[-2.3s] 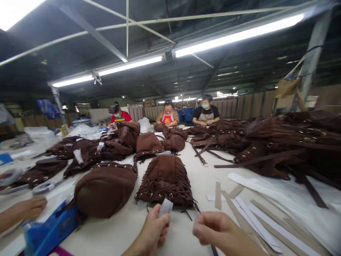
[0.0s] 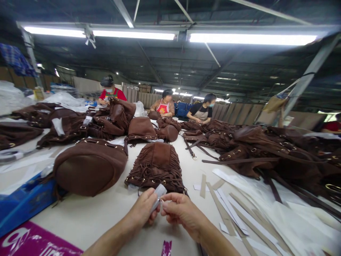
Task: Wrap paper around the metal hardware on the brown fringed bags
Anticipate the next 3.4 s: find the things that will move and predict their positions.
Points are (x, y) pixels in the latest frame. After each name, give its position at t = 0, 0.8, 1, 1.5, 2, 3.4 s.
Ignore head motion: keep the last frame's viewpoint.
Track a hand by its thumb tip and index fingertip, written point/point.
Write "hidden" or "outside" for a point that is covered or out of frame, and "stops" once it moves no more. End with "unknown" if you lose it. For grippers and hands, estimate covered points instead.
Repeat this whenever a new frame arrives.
small white buckle wrap: (158, 197) (155, 195) (156, 195) (156, 196) (156, 199) (159, 211)
left hand: (162, 191)/(158, 200) (160, 189)/(156, 197) (160, 190)/(157, 198) (161, 190)/(157, 197) (162, 190)/(160, 197) (152, 185)/(155, 185)
right hand: (162, 206)/(161, 202) (168, 195)/(167, 204) (170, 195)/(161, 211) (165, 205)/(164, 211) (159, 199)/(163, 208) (211, 227)/(214, 239)

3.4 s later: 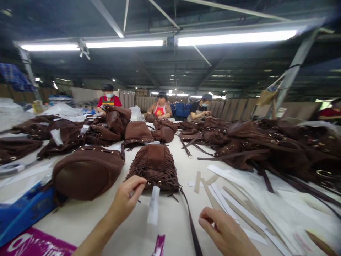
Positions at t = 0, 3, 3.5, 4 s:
long translucent strap sleeve: hidden hidden (136, 252) (149, 249)
right hand: (201, 218)/(204, 229) (196, 223)/(191, 214) unknown

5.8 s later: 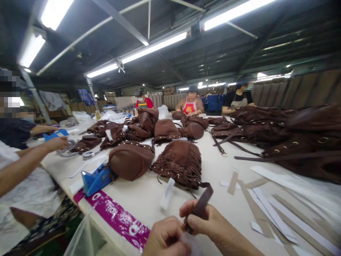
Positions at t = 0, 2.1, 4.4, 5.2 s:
long translucent strap sleeve: hidden (182, 249) (189, 239) (194, 238)
right hand: (187, 212)/(184, 211) (188, 230)/(191, 220) (191, 208)/(197, 213) unknown

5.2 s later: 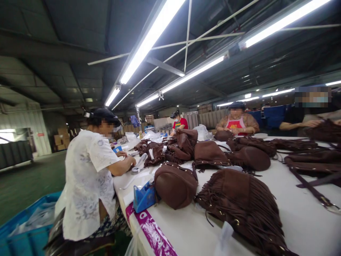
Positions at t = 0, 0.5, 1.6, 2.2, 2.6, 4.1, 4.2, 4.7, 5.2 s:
brown fringed bag with strap: (236, 198) (238, 201) (247, 201) (246, 200) (240, 197) (237, 195) (237, 195) (235, 194) (234, 194)

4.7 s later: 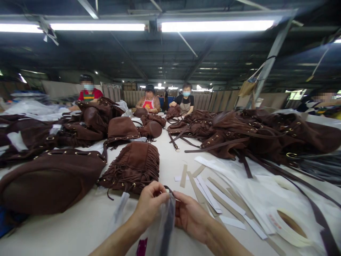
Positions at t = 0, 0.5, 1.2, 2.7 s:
long translucent strap sleeve: (165, 226) (165, 226) (160, 231) (145, 244)
left hand: (169, 195)/(165, 199) (163, 190)/(161, 193) (152, 185)/(153, 189) (155, 231)/(154, 223)
right hand: (170, 192)/(168, 200) (163, 189)/(163, 198) (156, 194)/(162, 196) (162, 201)/(162, 211)

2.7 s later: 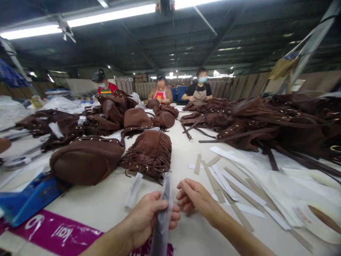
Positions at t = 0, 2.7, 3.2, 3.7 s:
brown fringed bag with strap: (149, 154) (154, 138) (151, 145) (146, 157)
long translucent strap sleeve: (163, 215) hidden hidden (188, 188)

